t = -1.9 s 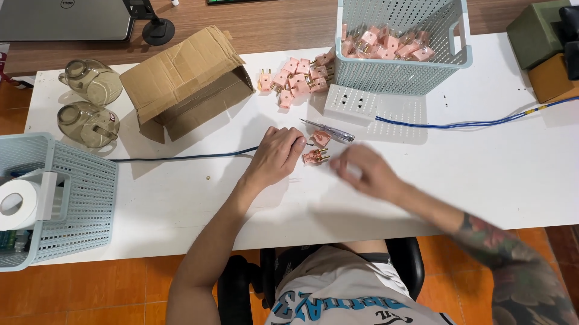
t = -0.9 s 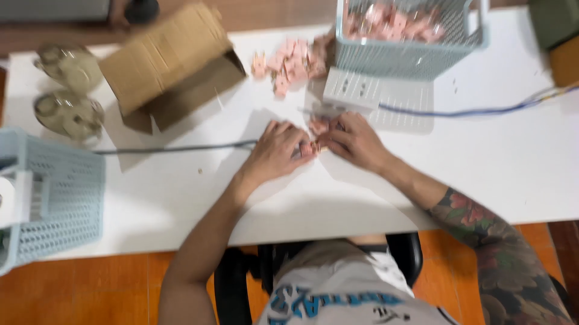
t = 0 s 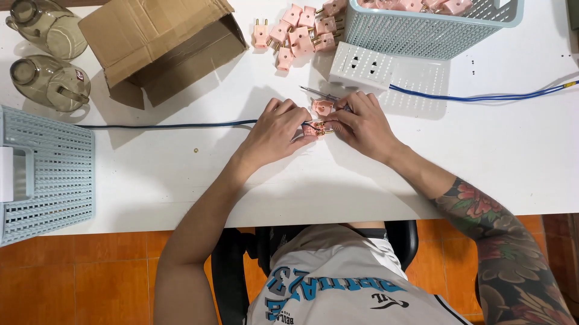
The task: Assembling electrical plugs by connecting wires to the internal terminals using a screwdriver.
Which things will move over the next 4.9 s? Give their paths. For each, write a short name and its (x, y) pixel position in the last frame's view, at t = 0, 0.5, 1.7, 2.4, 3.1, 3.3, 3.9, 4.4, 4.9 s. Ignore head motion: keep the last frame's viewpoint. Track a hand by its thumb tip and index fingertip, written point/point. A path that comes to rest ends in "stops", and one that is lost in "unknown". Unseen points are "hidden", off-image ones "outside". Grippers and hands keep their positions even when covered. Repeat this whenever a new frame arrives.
left hand: (314, 138)/(308, 123) (315, 137)/(306, 125) (316, 138)/(307, 124) (315, 137)/(304, 125) (310, 125)/(304, 123) (310, 127)/(306, 124) (308, 126)/(306, 124) (304, 120)/(299, 117) (309, 124)/(304, 124)

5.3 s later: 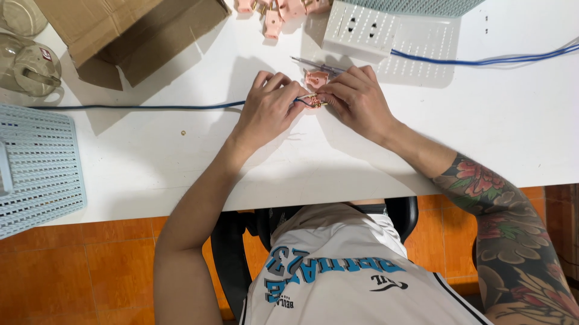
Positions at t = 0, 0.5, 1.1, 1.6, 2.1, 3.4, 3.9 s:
left hand: (302, 98)/(299, 100) (304, 98)/(301, 97) (304, 97)/(300, 98) (306, 96)/(294, 98) (302, 90)/(287, 97) (306, 95)/(292, 99) (297, 88)/(285, 92)
right hand: (317, 95)/(324, 92) (318, 99)/(324, 94) (319, 97)/(323, 93) (319, 93)/(323, 90) (322, 91)/(325, 88) (320, 94)/(319, 91) (308, 96)/(309, 89)

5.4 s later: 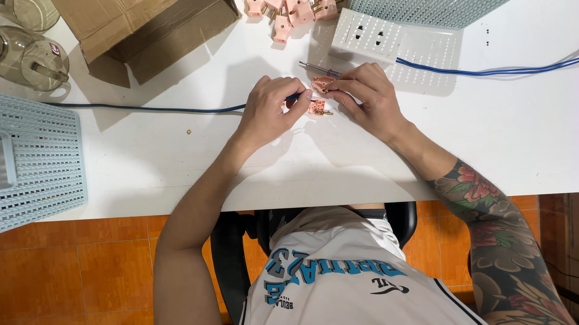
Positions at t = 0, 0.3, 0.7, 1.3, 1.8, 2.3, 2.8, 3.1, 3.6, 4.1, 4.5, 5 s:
left hand: (308, 93)/(303, 102) (308, 93)/(303, 103) (311, 95)/(306, 104) (313, 113)/(316, 90) (310, 108)/(316, 94) (309, 108)/(313, 97) (308, 107)/(312, 94) (308, 107)/(310, 96) (301, 102)/(314, 92) (309, 100)/(317, 93) (312, 106)/(316, 95) (311, 106)/(312, 99)

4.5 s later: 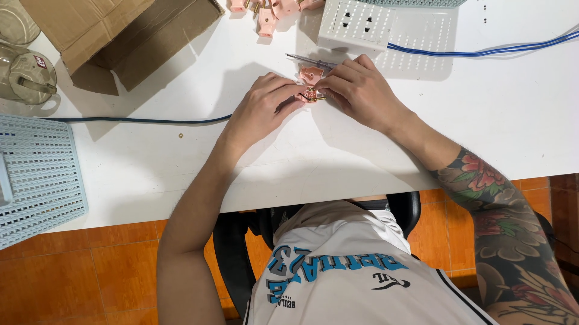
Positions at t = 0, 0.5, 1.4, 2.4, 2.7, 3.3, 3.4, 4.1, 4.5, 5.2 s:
clear-handled screwdriver: (320, 63) (320, 63) (323, 66) (333, 74) (331, 75) (333, 76) (333, 76) (330, 65) (324, 69) (326, 74)
right hand: (320, 88)/(321, 88) (319, 88)/(320, 87) (331, 74)/(331, 68) (341, 78)/(335, 58) (335, 81)/(338, 66) (328, 85)/(346, 69) (329, 84)/(347, 69) (320, 67)/(339, 34) (316, 77)/(324, 40) (322, 82)/(329, 51)

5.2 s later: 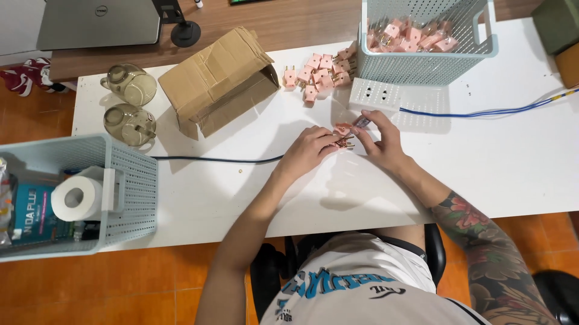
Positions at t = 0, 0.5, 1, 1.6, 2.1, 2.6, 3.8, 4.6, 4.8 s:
right hand: (355, 130)/(361, 108) (353, 129)/(354, 113) (352, 131)/(352, 116) (351, 133)/(350, 122) (354, 131)/(354, 117) (362, 122)/(360, 110) (353, 132)/(353, 118) (352, 133)/(352, 119) (356, 129)/(353, 112)

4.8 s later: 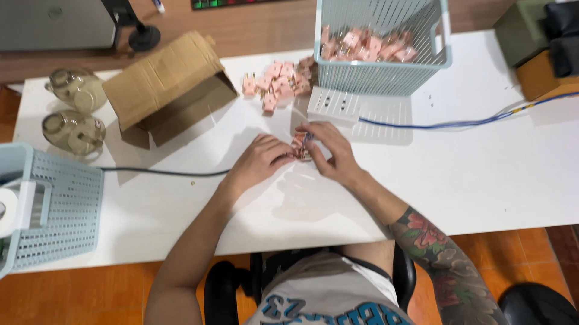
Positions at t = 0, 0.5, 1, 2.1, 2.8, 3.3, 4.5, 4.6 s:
clear-handled screwdriver: (308, 138) (307, 139) (305, 138) (311, 135) (319, 128) (314, 130) (308, 132) (308, 132)
right hand: (304, 142)/(299, 124) (301, 142)/(300, 126) (305, 140)/(301, 128) (306, 138)/(307, 126) (322, 134)/(325, 124) (322, 135)/(324, 131) (306, 159)/(308, 153) (306, 159)/(308, 154)

